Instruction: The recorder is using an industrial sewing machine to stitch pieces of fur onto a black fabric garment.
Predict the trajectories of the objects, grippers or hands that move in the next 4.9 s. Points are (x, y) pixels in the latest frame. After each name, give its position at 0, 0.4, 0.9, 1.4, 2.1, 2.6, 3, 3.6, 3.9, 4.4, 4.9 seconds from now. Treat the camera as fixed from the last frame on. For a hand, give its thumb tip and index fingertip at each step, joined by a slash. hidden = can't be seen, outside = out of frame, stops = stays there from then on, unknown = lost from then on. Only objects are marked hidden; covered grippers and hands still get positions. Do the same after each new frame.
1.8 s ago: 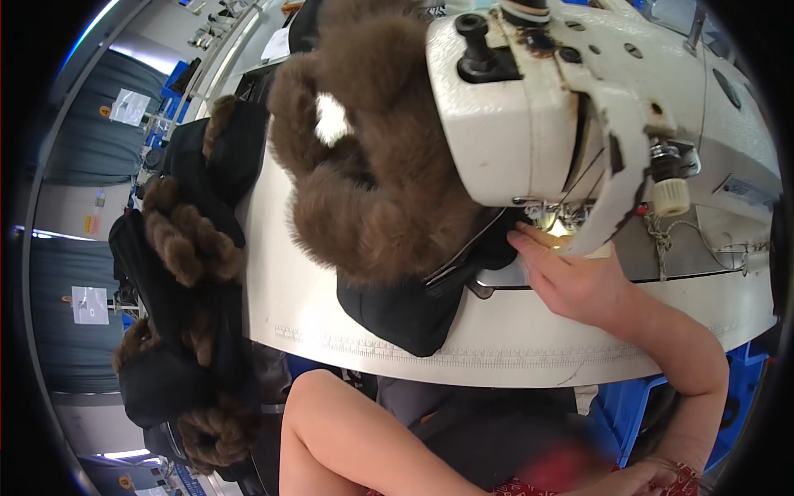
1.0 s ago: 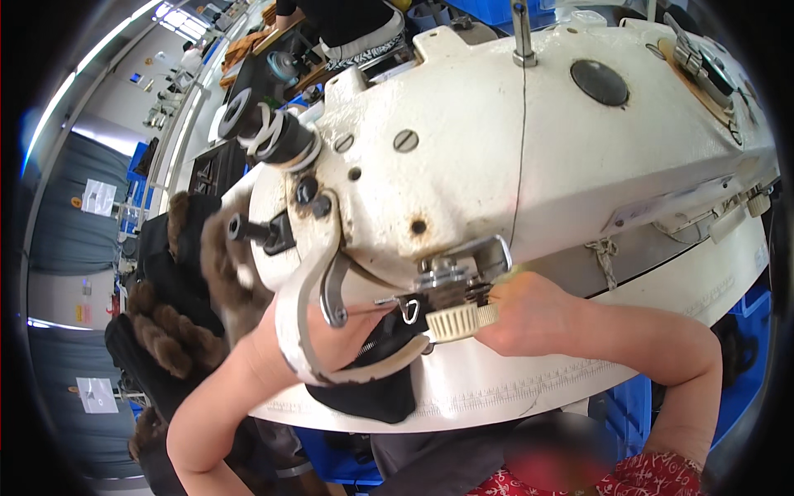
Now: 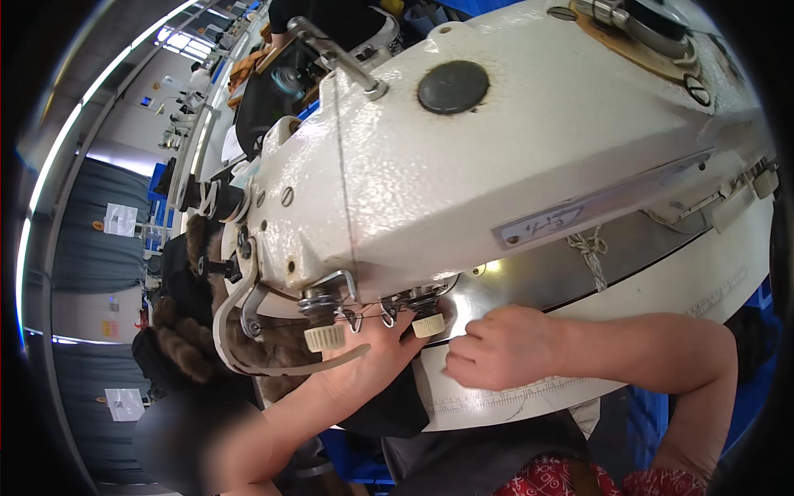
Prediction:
black garment with brown fur trim: (292, 347) (288, 355) (283, 347) (268, 346) (278, 347) (287, 336) (282, 324) (304, 315) stops
left hand: (429, 324)/(418, 313) (405, 305)/(402, 306) (385, 307)/(381, 299) (380, 304)/(378, 294) (413, 312)/(403, 306) (424, 310)/(416, 308) (437, 320)/(432, 309) (446, 344)/(446, 314) (442, 344)/(434, 324) (437, 327)/(423, 329) (439, 336)/(432, 322)
right hand: (471, 363)/(478, 358) (463, 330)/(444, 307) (461, 331)/(428, 301) (460, 334)/(423, 306) (464, 331)/(436, 305) (475, 314)/(456, 292) (481, 300)/(481, 297) (500, 313)/(506, 311) (498, 307)/(504, 305) (496, 305)/(496, 301) (497, 310)/(497, 305)

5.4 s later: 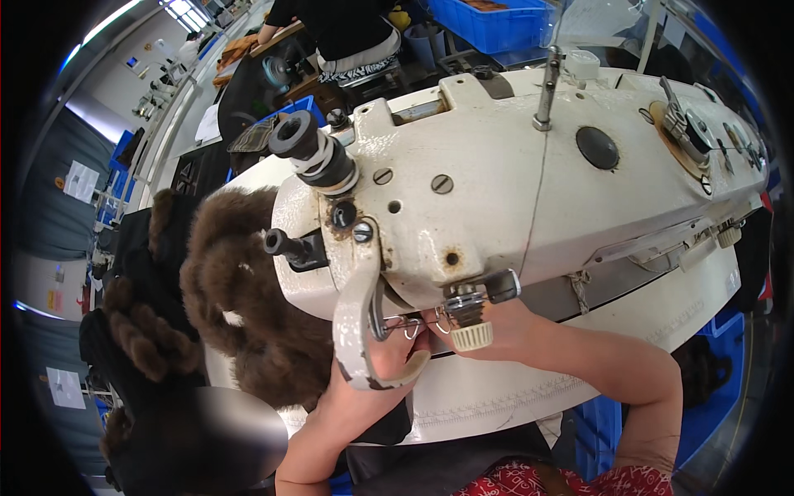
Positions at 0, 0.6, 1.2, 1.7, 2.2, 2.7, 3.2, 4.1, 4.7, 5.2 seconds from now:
black garment with brown fur trim: (273, 316) (289, 288) (280, 299) (269, 300) (277, 299) (282, 305) (283, 309) (273, 316) (274, 315) (255, 317)
left hand: (425, 337)/(419, 334) (418, 355)/(430, 325) (428, 352)/(429, 326) (422, 350)/(424, 323) (426, 357)/(430, 328) (435, 335)/(433, 308) (430, 341)/(429, 321) (423, 341)/(424, 316) (412, 362)/(417, 344) (410, 337)/(411, 321)
right hand: (456, 334)/(457, 321) (489, 319)/(459, 301) (471, 329)/(480, 328) (483, 319)/(484, 318) (487, 321)/(484, 317) (485, 314)/(485, 314) (486, 318)/(487, 317) (471, 315)/(475, 310) (451, 319)/(458, 315) (463, 324)/(471, 322)

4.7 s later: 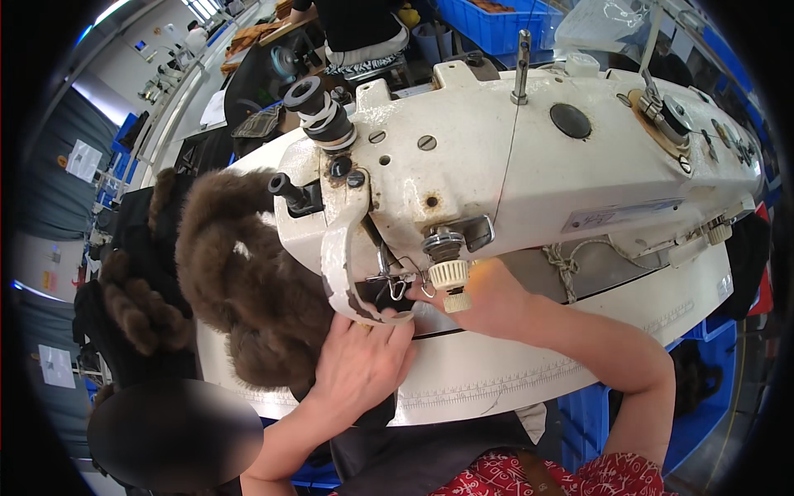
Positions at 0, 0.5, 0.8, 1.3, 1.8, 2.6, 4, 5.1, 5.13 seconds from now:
black garment with brown fur trim: (267, 291) (248, 291) (256, 284) (241, 286) (247, 297) (252, 286) (282, 292) (245, 296) (244, 296)
left hand: (400, 344)/(405, 326) (399, 319)/(400, 302) (410, 317)/(407, 308) (399, 316)/(392, 304) (392, 305)/(391, 298) (405, 327)/(416, 302) (432, 340)/(434, 319) (417, 353)/(428, 328) (418, 352)/(428, 327)
right hand: (440, 305)/(448, 301) (452, 310)/(460, 308) (463, 315)/(470, 309) (461, 320)/(456, 312) (442, 329)/(433, 319) (456, 311)/(443, 303) (477, 337)/(458, 323) (467, 314)/(465, 306) (466, 313)/(463, 304)

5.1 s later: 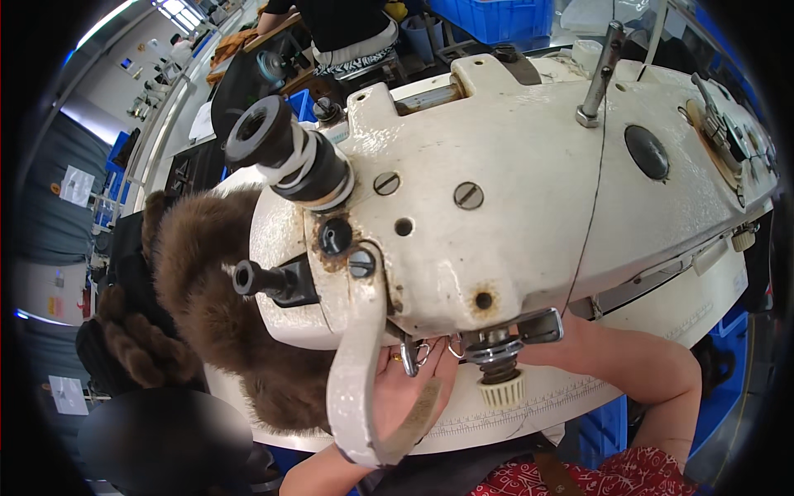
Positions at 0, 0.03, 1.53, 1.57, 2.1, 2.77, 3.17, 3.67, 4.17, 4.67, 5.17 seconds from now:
black garment with brown fur trim: (246, 329) (245, 329) (261, 343) (260, 345) (261, 341) (291, 323) (309, 319) (300, 313) (300, 301) (298, 299) (286, 311)
left hand: (433, 374)/(443, 347) (434, 373)/(443, 346) (416, 328)/(405, 331) (415, 329)/(406, 334) (416, 331)/(413, 333) (457, 365)/(458, 334) (468, 369)/(473, 332) (458, 365)/(461, 329) (448, 358)/(450, 319) (442, 341)/(445, 317) (403, 374)/(399, 364)
right hand: (483, 329)/(481, 321) (482, 328)/(479, 320) (471, 325)/(452, 308) (471, 325)/(451, 307) (469, 330)/(455, 319) (491, 329)/(501, 329) (489, 333)/(460, 315) (498, 331)/(473, 316) (497, 323)/(502, 324) (485, 313)/(494, 308) (438, 327)/(416, 313)

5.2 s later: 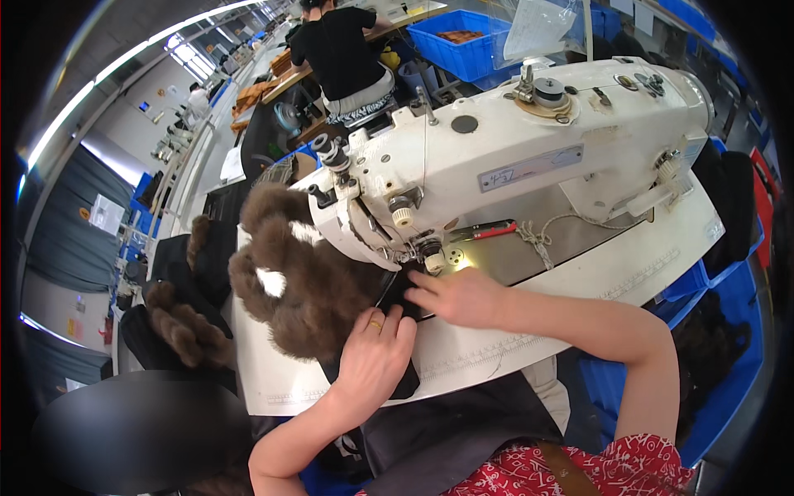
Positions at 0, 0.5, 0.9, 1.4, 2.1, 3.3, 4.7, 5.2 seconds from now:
black garment with brown fur trim: (316, 291) (324, 279) (325, 261) (324, 242) (327, 268) (310, 265) (289, 301) (291, 290)
left hand: (407, 342)/(402, 330) (407, 400)/(373, 399) (379, 358)/(350, 356) (348, 263)/(344, 253) (365, 331)/(366, 309) (343, 301)/(365, 273) (393, 311)/(391, 299) (392, 308)/(394, 298)
right hand: (433, 305)/(415, 294) (407, 324)/(406, 296) (405, 315)/(421, 294) (402, 339)/(411, 323) (408, 353)/(400, 312) (403, 307)/(401, 294) (443, 331)/(437, 324) (447, 331)/(438, 326)

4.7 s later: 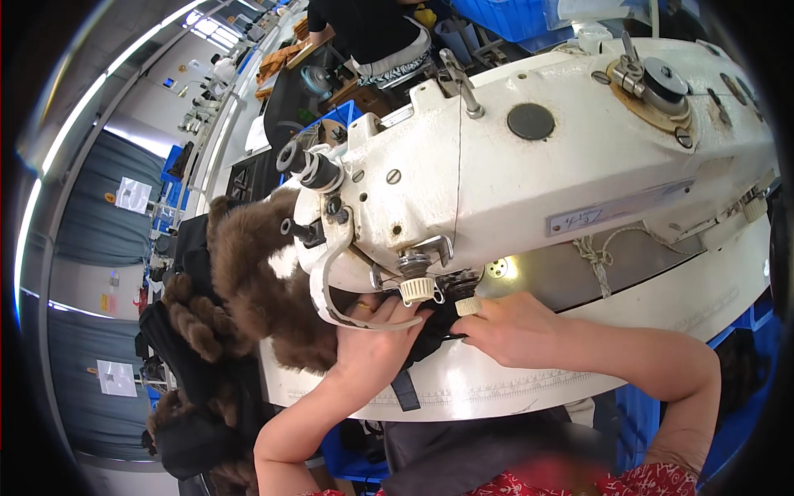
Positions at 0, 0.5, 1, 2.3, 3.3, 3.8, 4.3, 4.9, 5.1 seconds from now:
black garment with brown fur trim: (304, 304) (307, 290) (314, 308) (321, 298) (316, 288) (307, 280) (330, 297) (348, 288) (344, 288)
left hand: (420, 316)/(419, 304) (420, 313)/(423, 302) (449, 320)/(445, 304) (440, 334)/(429, 309) (433, 324)/(432, 318) (423, 315)/(427, 303) (460, 348)/(459, 330) (472, 346)/(470, 316) (474, 342)/(473, 313)
right hand: (475, 342)/(469, 333) (480, 341)/(470, 334) (469, 339)/(459, 330) (475, 353)/(457, 349) (472, 354)/(472, 342) (462, 349)/(451, 323) (491, 357)/(507, 349) (503, 308)/(491, 300) (507, 309)/(502, 307)

